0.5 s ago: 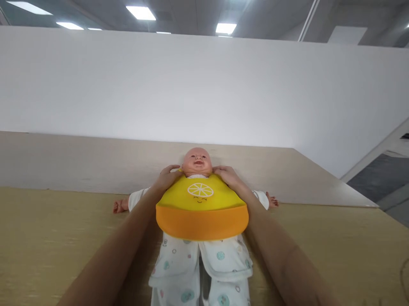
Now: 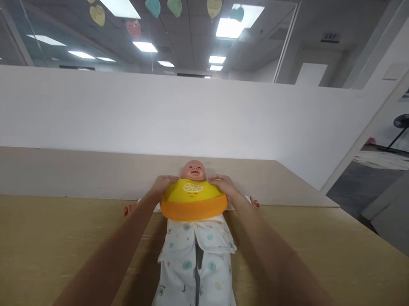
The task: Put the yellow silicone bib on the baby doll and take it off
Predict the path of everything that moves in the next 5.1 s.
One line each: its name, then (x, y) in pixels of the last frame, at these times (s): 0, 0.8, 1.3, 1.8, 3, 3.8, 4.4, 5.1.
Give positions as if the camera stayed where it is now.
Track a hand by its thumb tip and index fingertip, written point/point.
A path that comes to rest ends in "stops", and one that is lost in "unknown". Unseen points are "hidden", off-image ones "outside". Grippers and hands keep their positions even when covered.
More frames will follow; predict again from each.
left hand: (179, 182)/(179, 182) (173, 213)/(173, 201) (174, 212)/(174, 203) (172, 214)/(172, 204) (145, 206)/(146, 199) (140, 209)/(137, 203) (140, 210)/(141, 203) (135, 209)/(138, 201)
right hand: (209, 183)/(208, 180) (220, 187)/(219, 186) (222, 198)/(222, 195) (221, 198)/(219, 196) (243, 203)/(243, 198) (247, 203)/(250, 200) (245, 204)/(248, 198) (248, 203)/(249, 198)

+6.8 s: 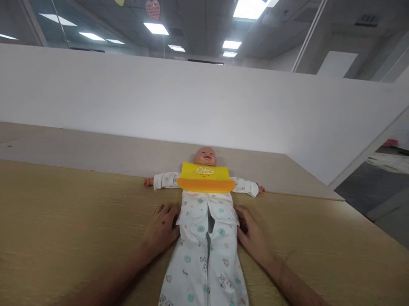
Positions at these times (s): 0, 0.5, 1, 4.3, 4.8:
right hand: (237, 226)/(232, 210) (236, 225)/(232, 211) (236, 227)/(232, 212) (244, 232)/(231, 211) (246, 178)/(242, 176)

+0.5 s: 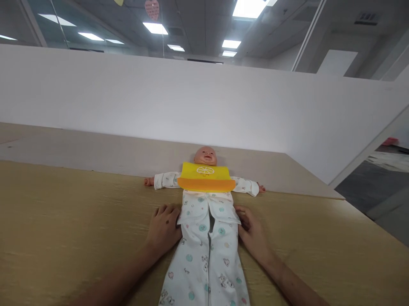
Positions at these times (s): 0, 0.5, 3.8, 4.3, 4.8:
right hand: (236, 224)/(232, 210) (237, 227)/(232, 211) (244, 232)/(231, 210) (246, 177)/(242, 176) (221, 160)/(218, 164)

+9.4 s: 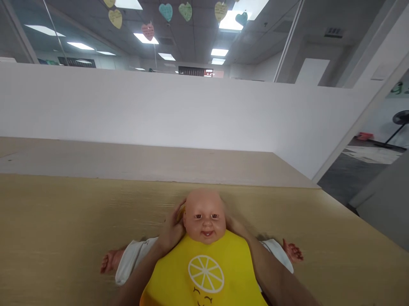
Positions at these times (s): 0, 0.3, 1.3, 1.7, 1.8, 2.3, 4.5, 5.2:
yellow silicone bib: (203, 287) (203, 284) (203, 284) (201, 282) (201, 281) (204, 280) (301, 209) (308, 223)
left hand: (191, 218)/(190, 201) (189, 218)/(190, 200) (187, 221)/(190, 207) (182, 218)/(187, 212) (182, 216)/(185, 209) (192, 236)/(195, 213) (194, 234)/(202, 226) (206, 201)/(216, 202)

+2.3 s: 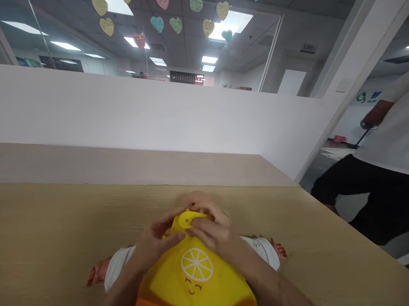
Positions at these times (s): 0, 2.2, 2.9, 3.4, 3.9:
yellow silicone bib: (196, 274) (282, 205) (290, 218) stops
left hand: (184, 232)/(187, 212) (186, 231)/(194, 224) (197, 201)/(206, 202) (190, 201)/(202, 203) (197, 205)/(203, 203)
right hand: (195, 229)/(192, 224) (300, 181)/(303, 180) (332, 220)/(337, 217) (338, 225)/(347, 226) (325, 244)/(326, 239)

